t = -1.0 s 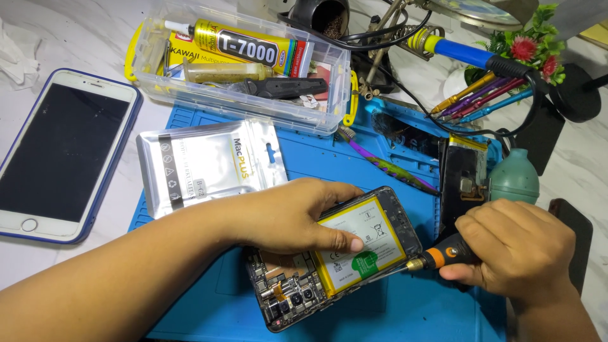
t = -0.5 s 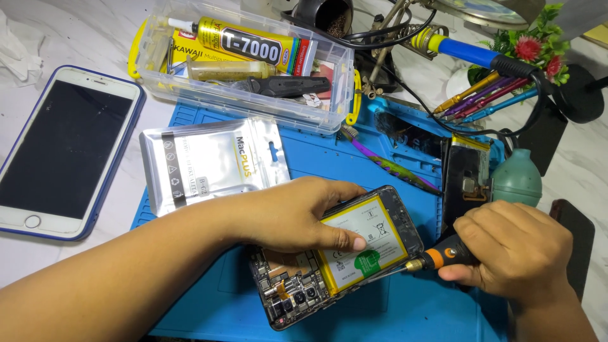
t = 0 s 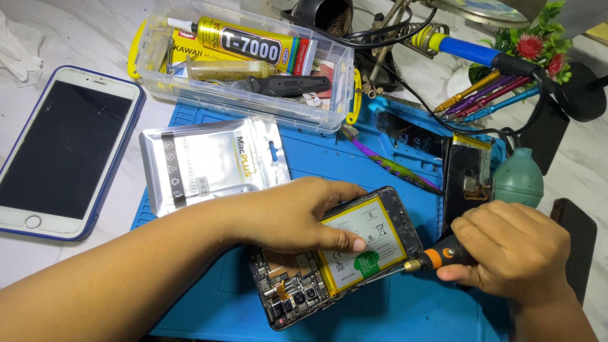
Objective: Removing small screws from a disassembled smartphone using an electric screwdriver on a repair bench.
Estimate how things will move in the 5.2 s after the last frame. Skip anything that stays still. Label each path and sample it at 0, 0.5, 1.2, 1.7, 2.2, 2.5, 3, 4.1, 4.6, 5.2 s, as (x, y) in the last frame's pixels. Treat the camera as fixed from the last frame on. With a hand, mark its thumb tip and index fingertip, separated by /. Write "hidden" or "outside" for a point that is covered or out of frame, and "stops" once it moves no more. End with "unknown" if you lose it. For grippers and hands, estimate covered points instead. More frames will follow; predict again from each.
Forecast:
black and orange electric screwdriver: (448, 253) (445, 254) (444, 257) (442, 257) stops
right hand: (435, 277)/(462, 233) (431, 277)/(459, 235) (433, 280)/(459, 238) (430, 281)/(457, 238) (428, 282)/(453, 238) (427, 283)/(449, 238) (425, 281)/(449, 238) (427, 284)/(454, 239) stops

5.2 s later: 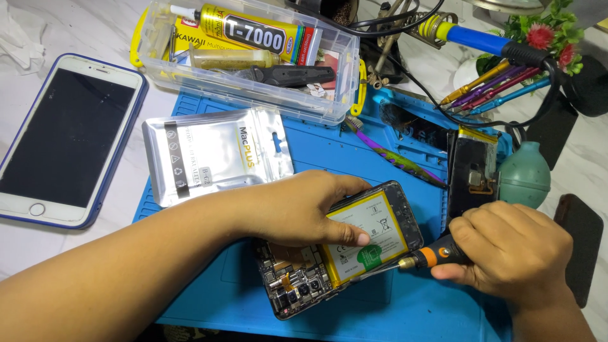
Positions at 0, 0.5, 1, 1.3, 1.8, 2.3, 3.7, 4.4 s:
black and orange electric screwdriver: (444, 252) (443, 254) (442, 254) (438, 256) (434, 257) stops
right hand: (432, 276)/(461, 234) (430, 278)/(461, 234) (431, 278)/(460, 233) (426, 278)/(456, 236) (423, 280)/(454, 237) (424, 279)/(455, 236) (422, 279)/(453, 236) (420, 282)/(449, 236)

